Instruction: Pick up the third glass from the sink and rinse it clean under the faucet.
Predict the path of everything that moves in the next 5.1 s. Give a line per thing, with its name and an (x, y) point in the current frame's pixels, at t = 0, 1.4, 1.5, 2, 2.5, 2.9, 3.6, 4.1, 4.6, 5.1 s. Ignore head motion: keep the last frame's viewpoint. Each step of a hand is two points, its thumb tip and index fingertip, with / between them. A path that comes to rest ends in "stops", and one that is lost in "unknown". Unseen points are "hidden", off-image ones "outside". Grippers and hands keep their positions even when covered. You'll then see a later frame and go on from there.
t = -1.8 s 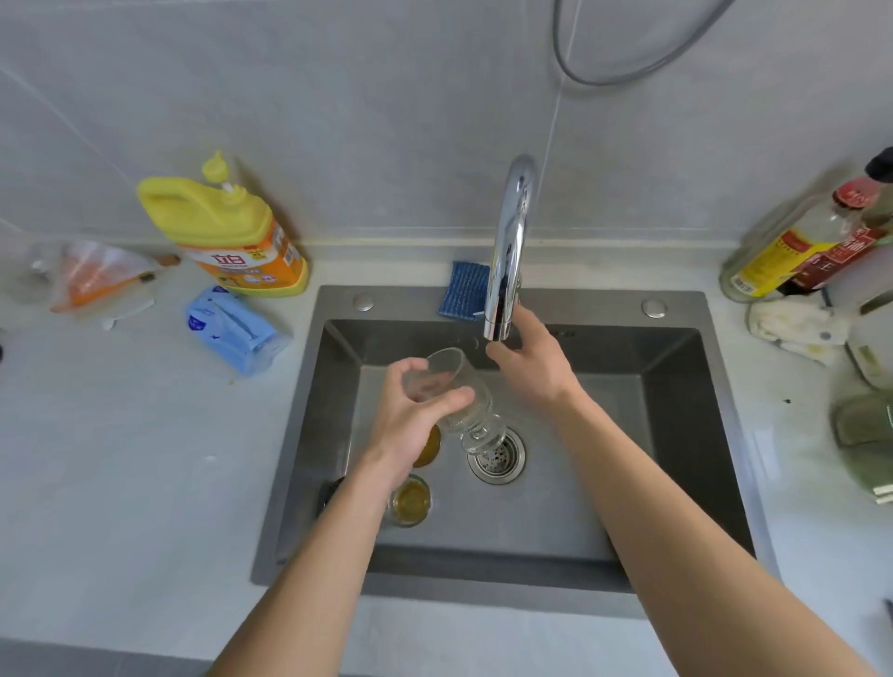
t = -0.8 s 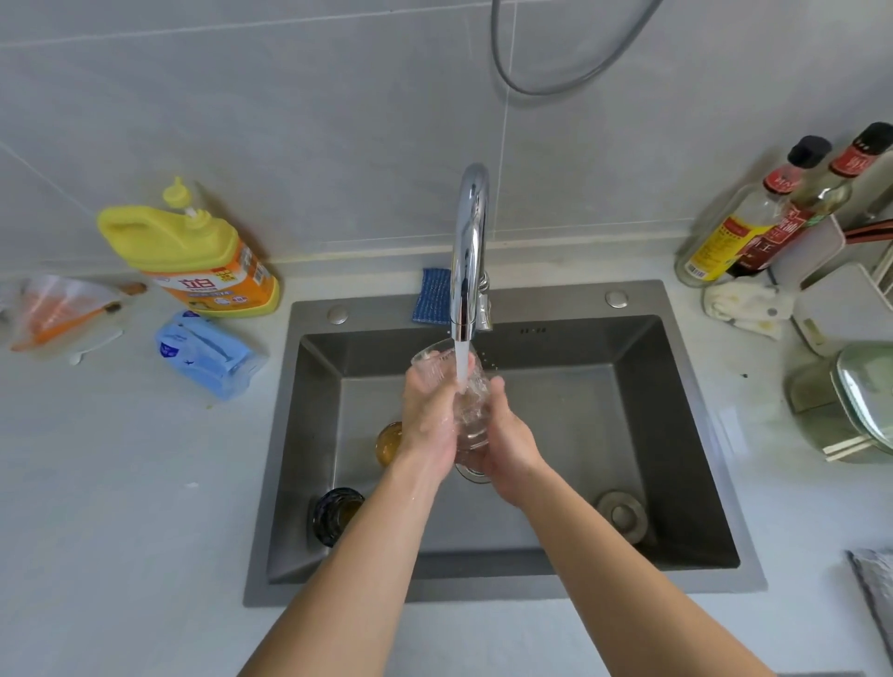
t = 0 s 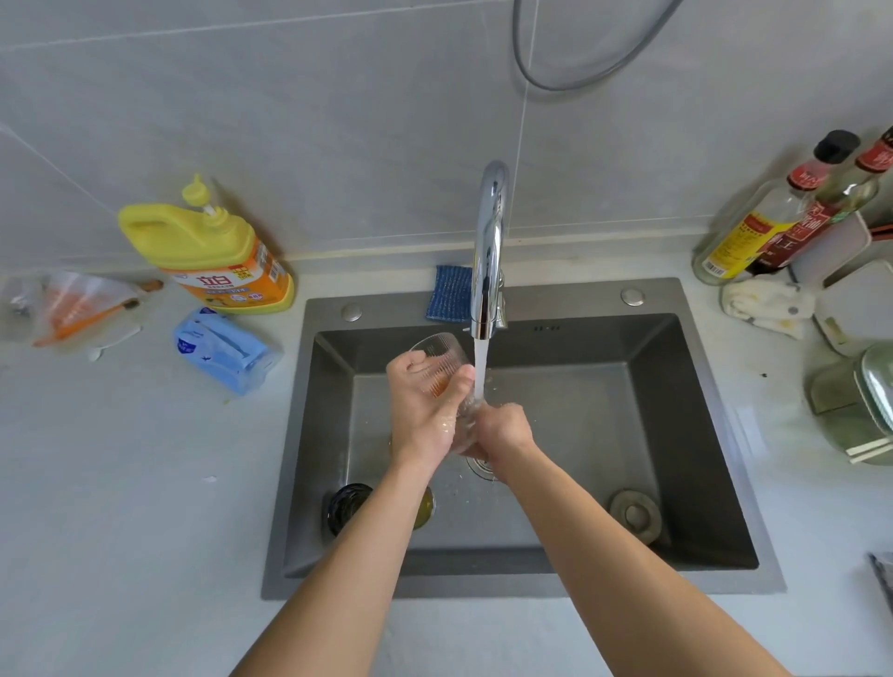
clear ribbed stemmed glass: (449, 387) (463, 409) (461, 417) (467, 408) stops
left hand: (475, 373)/(429, 358) (446, 378)/(454, 400) (448, 383)/(456, 397) (457, 366)/(488, 400) (475, 371)/(497, 406) (462, 375)/(486, 411) (466, 379)/(492, 413) (464, 382)/(491, 416) (462, 374)/(488, 403) (458, 378)/(488, 413)
right hand: (470, 410)/(463, 421) (451, 441)/(460, 449) (459, 467)/(492, 463) (474, 442)/(474, 446) (471, 419)/(461, 440) (461, 425)/(459, 449) (466, 421)/(448, 441) (458, 437)/(459, 462) (474, 453)/(485, 452) (463, 430)/(458, 442)

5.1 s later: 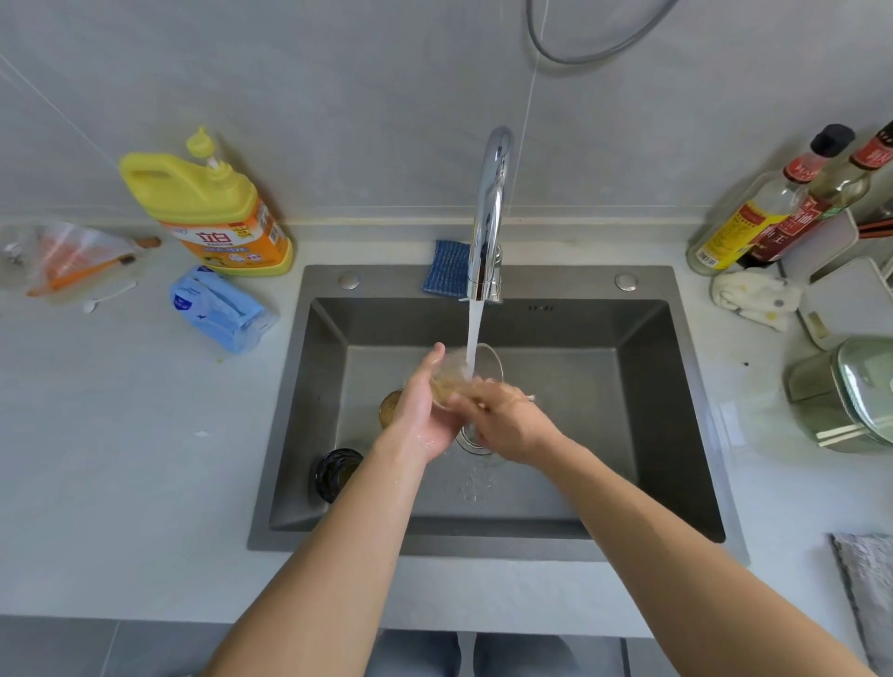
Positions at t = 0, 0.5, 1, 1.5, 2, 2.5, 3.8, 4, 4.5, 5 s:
clear ribbed stemmed glass: (459, 380) (454, 387) (460, 388) (466, 396) (483, 390) (480, 393) (453, 370) (455, 380) stops
left hand: (451, 346)/(478, 383) (456, 347)/(476, 384) (465, 347)/(476, 380) (467, 369)/(488, 406) (470, 337)/(504, 358) (446, 350)/(494, 374) (438, 339)/(475, 381) (444, 340)/(472, 376) (451, 345)/(474, 379) (457, 341)/(469, 379)
right hand: (454, 395)/(448, 407) (449, 402)/(447, 418) (449, 421)/(474, 427) (460, 428)/(475, 365) (496, 328)/(483, 371) (472, 348)/(488, 350) (446, 372)/(432, 395) (444, 408)/(453, 414) (447, 384)/(459, 420) (446, 394)/(436, 410)

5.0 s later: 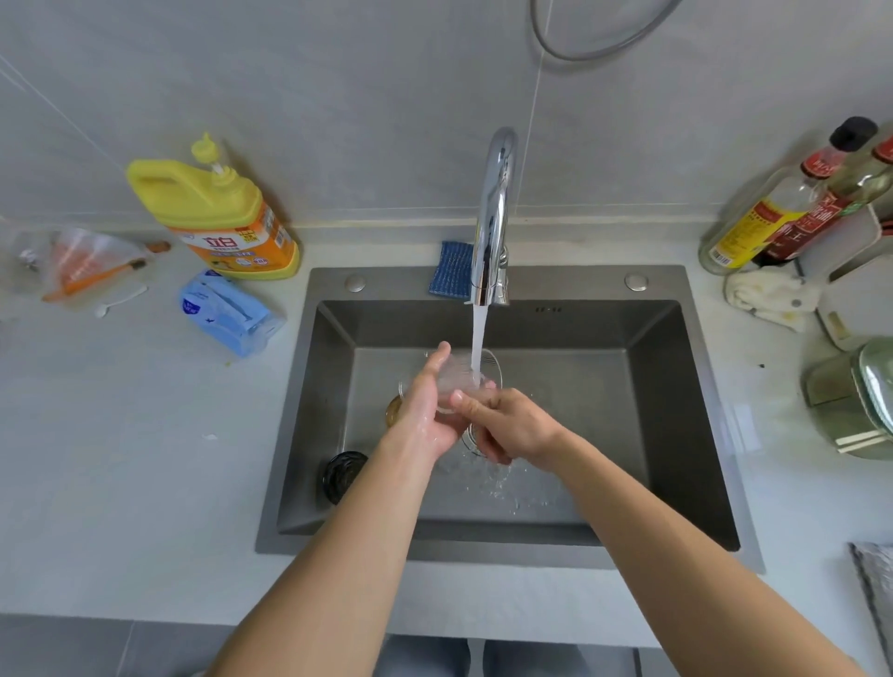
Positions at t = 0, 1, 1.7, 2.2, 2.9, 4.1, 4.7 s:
clear ribbed stemmed glass: (460, 382) (486, 391) (462, 376) (474, 380) (473, 373) (467, 377) (474, 407)
chrome faucet lever: (501, 290) (501, 290) (501, 290) (501, 290) (501, 290) (499, 292) (482, 287)
left hand: (462, 344)/(475, 382) (470, 396)/(483, 441) (432, 334)/(484, 363) (452, 344)/(494, 369) (485, 340)/(486, 359) (487, 413)/(473, 353) (473, 357)/(502, 392)
right hand: (451, 399)/(440, 415) (474, 381)/(482, 373) (472, 355)/(477, 362) (473, 361)/(471, 358) (479, 398)/(472, 417) (494, 323)/(471, 316) (479, 347)/(478, 368)

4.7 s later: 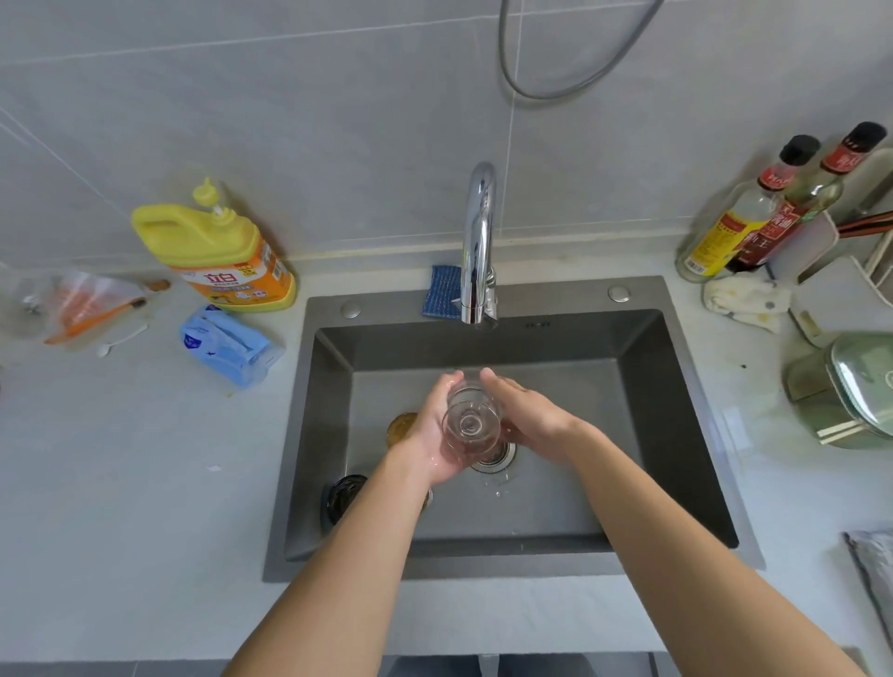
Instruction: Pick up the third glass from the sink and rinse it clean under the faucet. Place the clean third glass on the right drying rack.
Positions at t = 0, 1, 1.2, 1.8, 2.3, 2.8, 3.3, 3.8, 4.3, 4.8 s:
clear ribbed stemmed glass: (472, 422) (483, 428) (506, 439) outside outside hidden hidden hidden hidden hidden
left hand: (468, 374)/(498, 406) (509, 451)/(485, 400) (533, 482)/(514, 405) outside outside unknown
right hand: (474, 364)/(473, 384) (516, 440)/(498, 431) (540, 459)/(523, 438) outside outside unknown

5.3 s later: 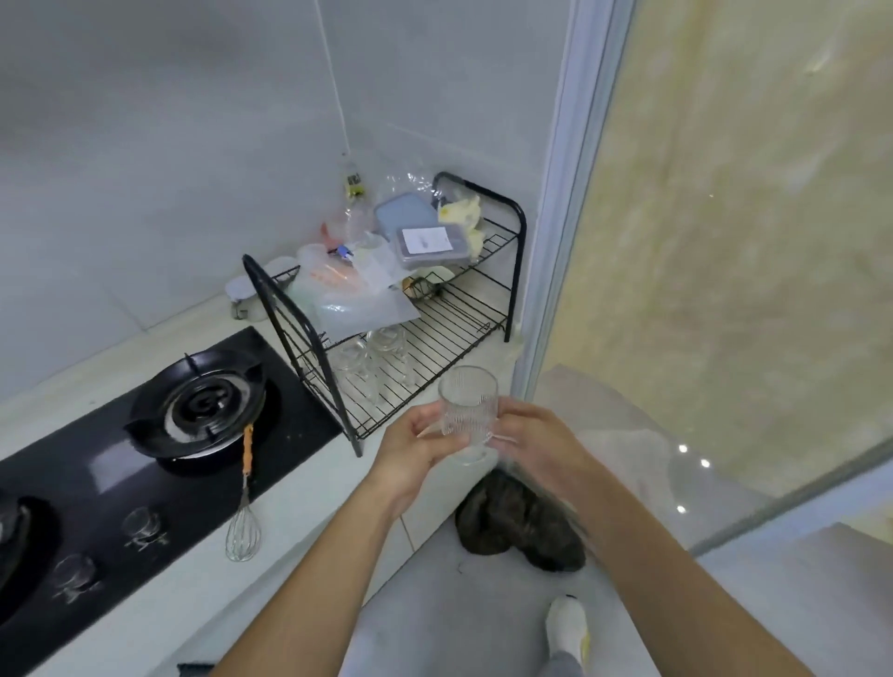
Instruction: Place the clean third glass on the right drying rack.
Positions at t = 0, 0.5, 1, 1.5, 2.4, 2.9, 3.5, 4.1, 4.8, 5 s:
clear ribbed stemmed glass: (469, 410) (494, 362) (472, 342) (451, 337) (428, 335) (428, 334) (430, 320) (430, 320) hidden hidden
left hand: (466, 444)/(451, 411) (499, 374)/(473, 371) (460, 335)/(443, 350) (431, 351)/(443, 345) (431, 358)/(428, 354) (426, 339)/(420, 344) (436, 416)/(417, 413) outside unknown
right hand: (483, 430)/(468, 407) (501, 355)/(493, 354) (476, 322)/(474, 333) (452, 323)/(448, 322) (441, 341)/(436, 334) (441, 339)/(431, 328) (517, 341)/(505, 328) (458, 526)/(432, 508) outside outside

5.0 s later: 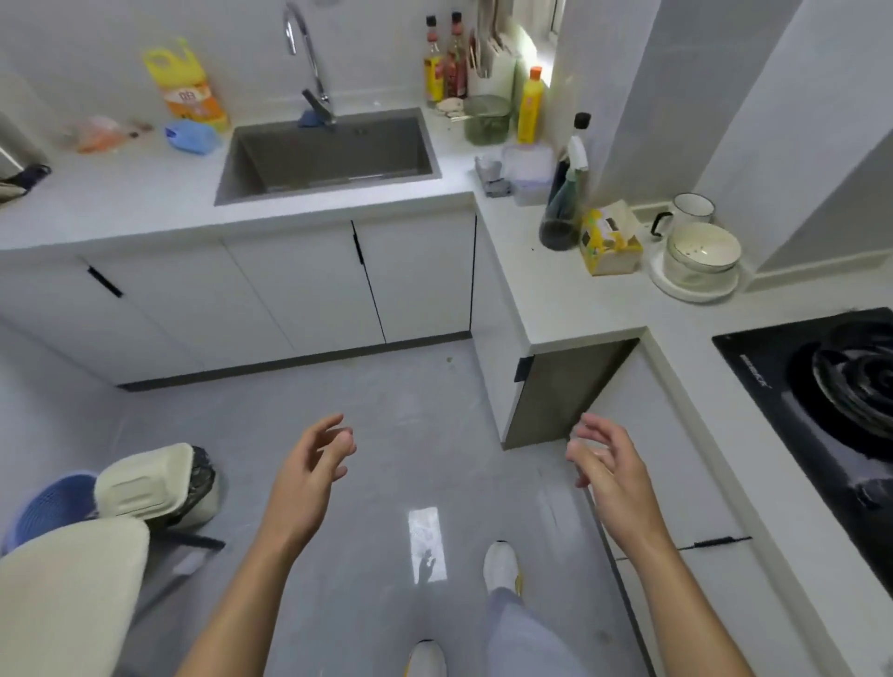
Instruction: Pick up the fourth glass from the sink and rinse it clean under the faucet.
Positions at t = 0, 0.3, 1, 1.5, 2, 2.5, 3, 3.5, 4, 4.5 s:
amber-colored glass: hidden hidden (295, 193) (295, 193) (295, 193) (295, 193) (295, 193) (295, 192) (298, 194) (301, 143)
left hand: (345, 436)/(347, 417) (326, 397)/(321, 388) (288, 272)/(285, 269) (224, 227)/(228, 232) (223, 152)/(228, 167) (226, 131)/(233, 145) (246, 133)/(251, 146) (301, 181)/(282, 180) (306, 189)/(287, 180) (307, 136)/(292, 129)
right hand: (573, 447)/(583, 419) (528, 351)/(526, 328) (444, 262)/(443, 250) (359, 207)/(358, 196) (332, 151)/(329, 143) (315, 140)/(314, 135) (315, 153)/(317, 151) (321, 174)/(325, 175) (321, 144)/(323, 143) (310, 101)/(305, 90)

